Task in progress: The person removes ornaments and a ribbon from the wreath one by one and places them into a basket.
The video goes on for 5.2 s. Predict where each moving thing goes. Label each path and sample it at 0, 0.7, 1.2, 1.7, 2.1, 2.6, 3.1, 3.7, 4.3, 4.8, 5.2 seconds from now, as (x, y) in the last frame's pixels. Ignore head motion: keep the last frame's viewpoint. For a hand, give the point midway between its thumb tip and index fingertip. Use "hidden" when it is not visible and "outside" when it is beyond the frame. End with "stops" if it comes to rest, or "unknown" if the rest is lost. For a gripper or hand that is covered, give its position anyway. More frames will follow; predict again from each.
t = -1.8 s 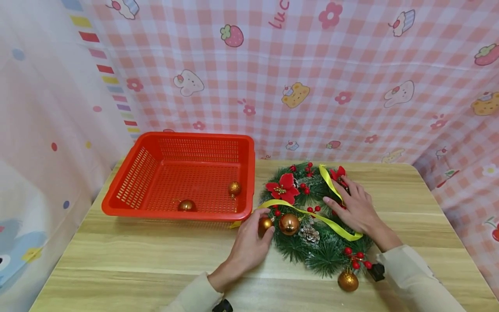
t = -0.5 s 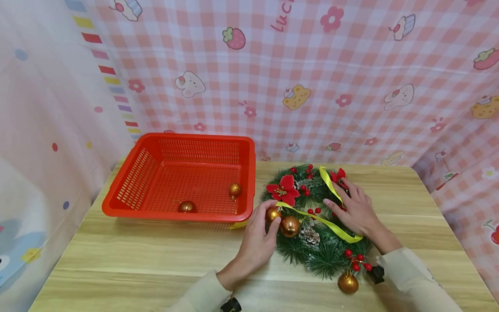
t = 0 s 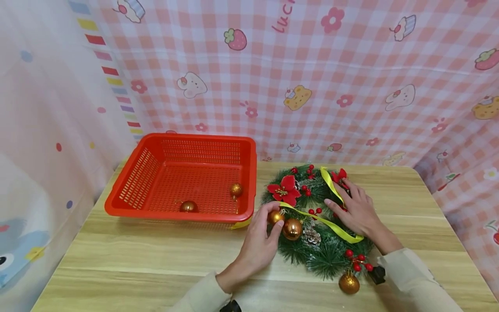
small gold ball ornament: (275, 217) (278, 215) (251, 195) (221, 186) (216, 184) (235, 208) stops
left hand: (279, 211) (281, 209) (254, 189) (226, 180) (221, 178) (221, 178) (237, 185) (252, 192) stops

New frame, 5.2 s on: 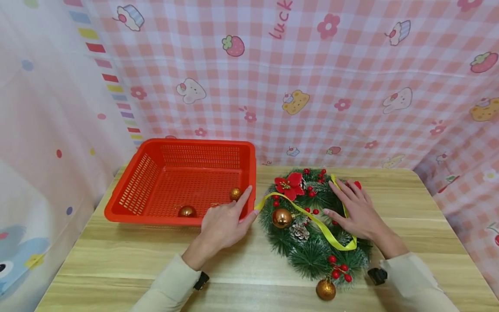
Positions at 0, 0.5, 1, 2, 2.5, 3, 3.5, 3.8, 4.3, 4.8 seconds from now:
shiny copper ball ornament: (282, 218) (282, 218) (282, 218) (283, 216) (290, 210) (297, 204) (290, 199) (292, 199) (290, 209) (295, 210)
left hand: (253, 197) (253, 197) (267, 193) (283, 207) (291, 203) (297, 198) (291, 194) (293, 195) (294, 202) (295, 191)

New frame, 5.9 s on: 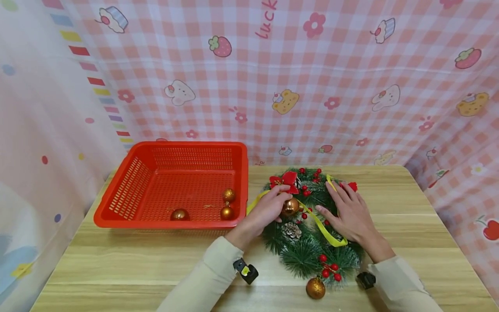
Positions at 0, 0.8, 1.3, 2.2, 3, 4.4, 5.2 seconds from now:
shiny copper ball ornament: (290, 207) (291, 193) (292, 190) (295, 189) (299, 190) (294, 188) (312, 192)
yellow ribbon: (312, 216) (312, 205) (311, 204) (315, 204) (316, 204) (313, 211) (316, 215)
left hand: (289, 188) (295, 182) (296, 183) (299, 185) (305, 186) (299, 185) (315, 188)

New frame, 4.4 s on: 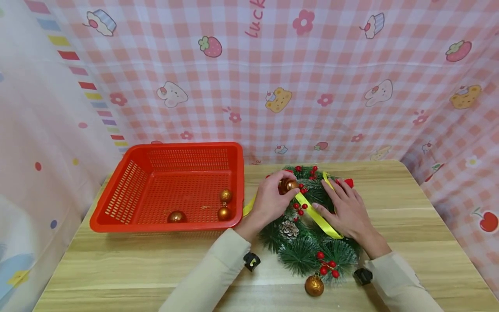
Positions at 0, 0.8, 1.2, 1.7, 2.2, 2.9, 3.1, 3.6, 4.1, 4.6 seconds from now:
shiny copper ball ornament: (290, 186) (308, 189) (311, 192) (313, 193) (311, 195) (309, 197) (310, 198) (307, 194) (297, 185) (280, 181)
left hand: (294, 183) (310, 185) (311, 189) (311, 189) (310, 190) (310, 191) (310, 192) (310, 191) (302, 182) (283, 177)

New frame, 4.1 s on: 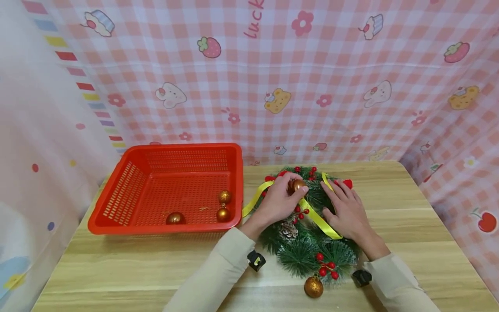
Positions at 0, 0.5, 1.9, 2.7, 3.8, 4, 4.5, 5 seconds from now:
shiny copper ball ornament: (296, 186) (279, 182) (189, 191) hidden hidden hidden hidden hidden
yellow ribbon: (309, 211) (303, 204) (301, 200) (301, 200) (305, 200) stops
left hand: (301, 183) (282, 178) (193, 184) (221, 189) (243, 201) stops

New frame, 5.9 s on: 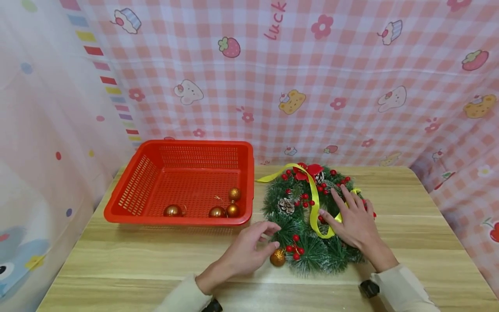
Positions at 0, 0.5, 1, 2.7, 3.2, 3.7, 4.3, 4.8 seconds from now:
glittery gold ball ornament: (278, 257) (278, 255) (275, 250) (275, 264) (276, 272) (273, 269) (273, 263) (273, 263)
left hand: (278, 234) (279, 247) (278, 244) (285, 253) (282, 251) (280, 246) (287, 253) (278, 238)

